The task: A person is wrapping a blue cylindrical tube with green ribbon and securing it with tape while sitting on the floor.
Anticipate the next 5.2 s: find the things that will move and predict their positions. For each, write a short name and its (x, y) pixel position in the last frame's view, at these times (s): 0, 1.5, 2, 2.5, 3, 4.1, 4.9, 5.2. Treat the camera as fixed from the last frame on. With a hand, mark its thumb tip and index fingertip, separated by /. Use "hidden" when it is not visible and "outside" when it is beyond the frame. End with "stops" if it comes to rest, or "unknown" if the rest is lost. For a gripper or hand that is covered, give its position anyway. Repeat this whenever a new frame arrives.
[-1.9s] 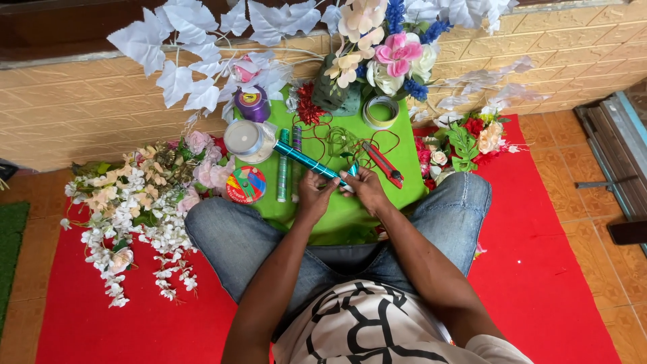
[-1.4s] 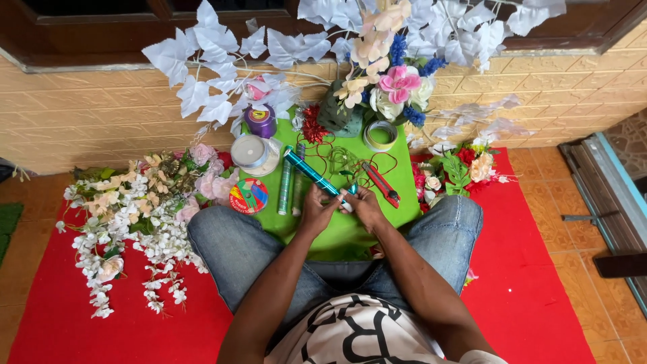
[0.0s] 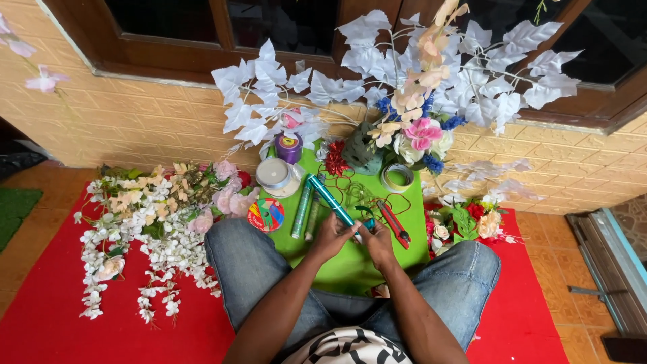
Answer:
left hand: (357, 226)/(346, 213) (358, 228)/(352, 209) (358, 227)/(352, 208) (357, 225)/(351, 209) (356, 225)/(350, 206) (357, 228)/(344, 209) (355, 226)/(343, 205) (347, 217)/(335, 200)

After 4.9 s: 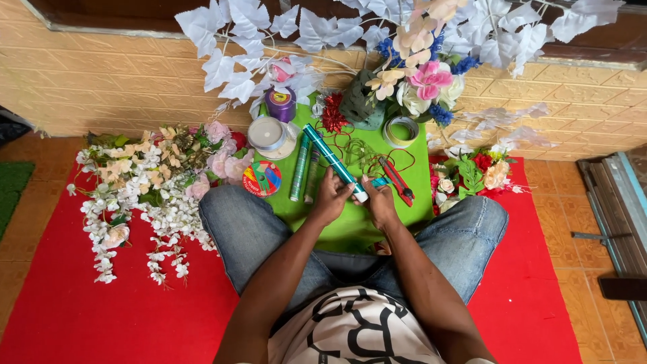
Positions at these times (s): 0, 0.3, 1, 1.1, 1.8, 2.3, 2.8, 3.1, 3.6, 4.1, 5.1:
shiny teal ribbon-wrapped tube: (335, 163) (322, 158) (330, 159) (328, 157) (326, 158) (321, 160) (318, 160) (317, 163) (317, 164) (315, 164) (309, 163)
left hand: (356, 186)/(343, 164) (347, 177)/(334, 159) (345, 177)/(340, 162) (340, 176)/(337, 161) (346, 179)/(343, 162) (351, 183)/(341, 162) (342, 176)/(342, 164) (343, 178)/(345, 171) (342, 177)/(345, 172) (337, 173)/(340, 168) (327, 169)/(330, 166)
right hand: (363, 174)/(359, 185) (356, 180)/(353, 187) (360, 180)/(358, 182) (360, 180)/(359, 182) (359, 181)/(358, 182) (356, 185)/(358, 185) (354, 184)/(357, 183) (355, 185)/(357, 183) (360, 180)/(361, 180) (359, 182)/(360, 177) (345, 191)/(346, 177)

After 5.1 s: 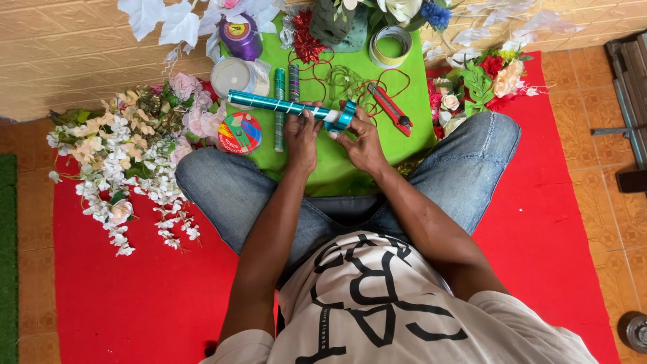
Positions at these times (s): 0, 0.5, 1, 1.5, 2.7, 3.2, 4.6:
shiny teal ribbon-wrapped tube: (283, 106) (286, 107) (297, 107) (306, 107) (299, 112) stops
left hand: (306, 109)/(310, 105) (308, 110)/(313, 105) (326, 113)/(327, 109) (333, 116)/(332, 112) (329, 116)/(330, 111) (332, 118)/(332, 111) (334, 119)/(330, 113)
right hand: (330, 132)/(329, 116) (333, 130)/(333, 114) (343, 121)/(345, 116) (350, 116)/(352, 121) (355, 111)/(359, 118) (353, 112)/(358, 119) (349, 118)/(353, 122)

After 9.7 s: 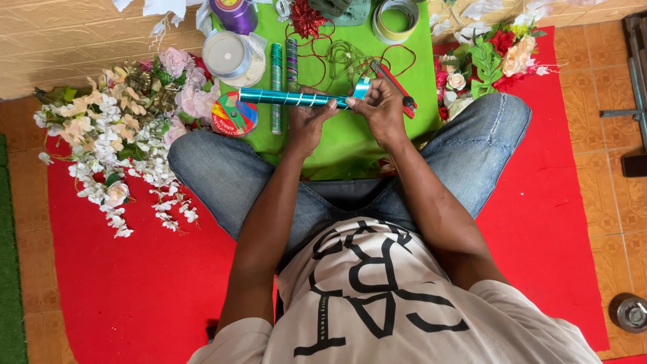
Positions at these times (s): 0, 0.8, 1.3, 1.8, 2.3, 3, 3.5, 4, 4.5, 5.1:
shiny teal ribbon-wrapped tube: (293, 99) (293, 96) (296, 96) (310, 123) (324, 128) (330, 122) (330, 129) (330, 132) (328, 127) (329, 120)
left hand: (335, 100)/(324, 96) (325, 95)/(316, 95) (324, 92)/(325, 98) (340, 115)/(333, 92) (334, 105)/(332, 87) (305, 93)/(305, 77) (297, 100)/(306, 87) (296, 98)/(306, 89) (300, 91)/(305, 79) (283, 85)/(300, 70)
right hand: (348, 97)/(361, 90) (339, 103)/(349, 94) (343, 106)/(348, 94) (348, 112)/(349, 100) (355, 96)/(352, 83) (327, 127)/(327, 135) (331, 131)/(327, 138) (333, 130)/(325, 137) (329, 124)/(325, 131) (334, 114)/(329, 126)

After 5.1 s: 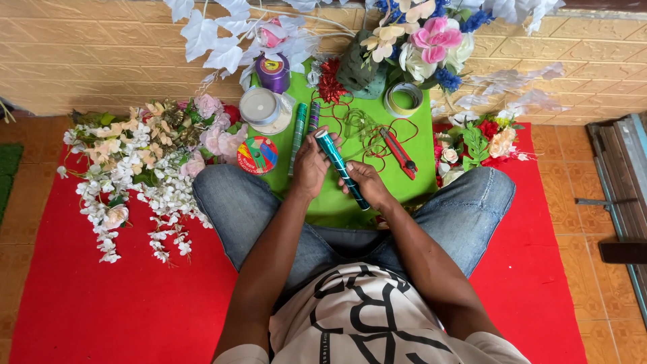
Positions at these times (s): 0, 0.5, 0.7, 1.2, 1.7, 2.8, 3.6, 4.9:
left hand: (308, 136)/(324, 126) (309, 137)/(322, 129) (311, 138)/(322, 130) (311, 138)/(322, 131) (318, 141)/(330, 129) (353, 156)/(351, 156) (342, 151)/(351, 157) (341, 147)/(342, 147)
right hand: (347, 165)/(341, 176) (346, 166)/(341, 178) (347, 166)/(342, 180) (348, 165)/(342, 180) (349, 163)/(341, 179) (353, 162)/(350, 180) (364, 149)/(354, 158) (360, 152)/(353, 159)

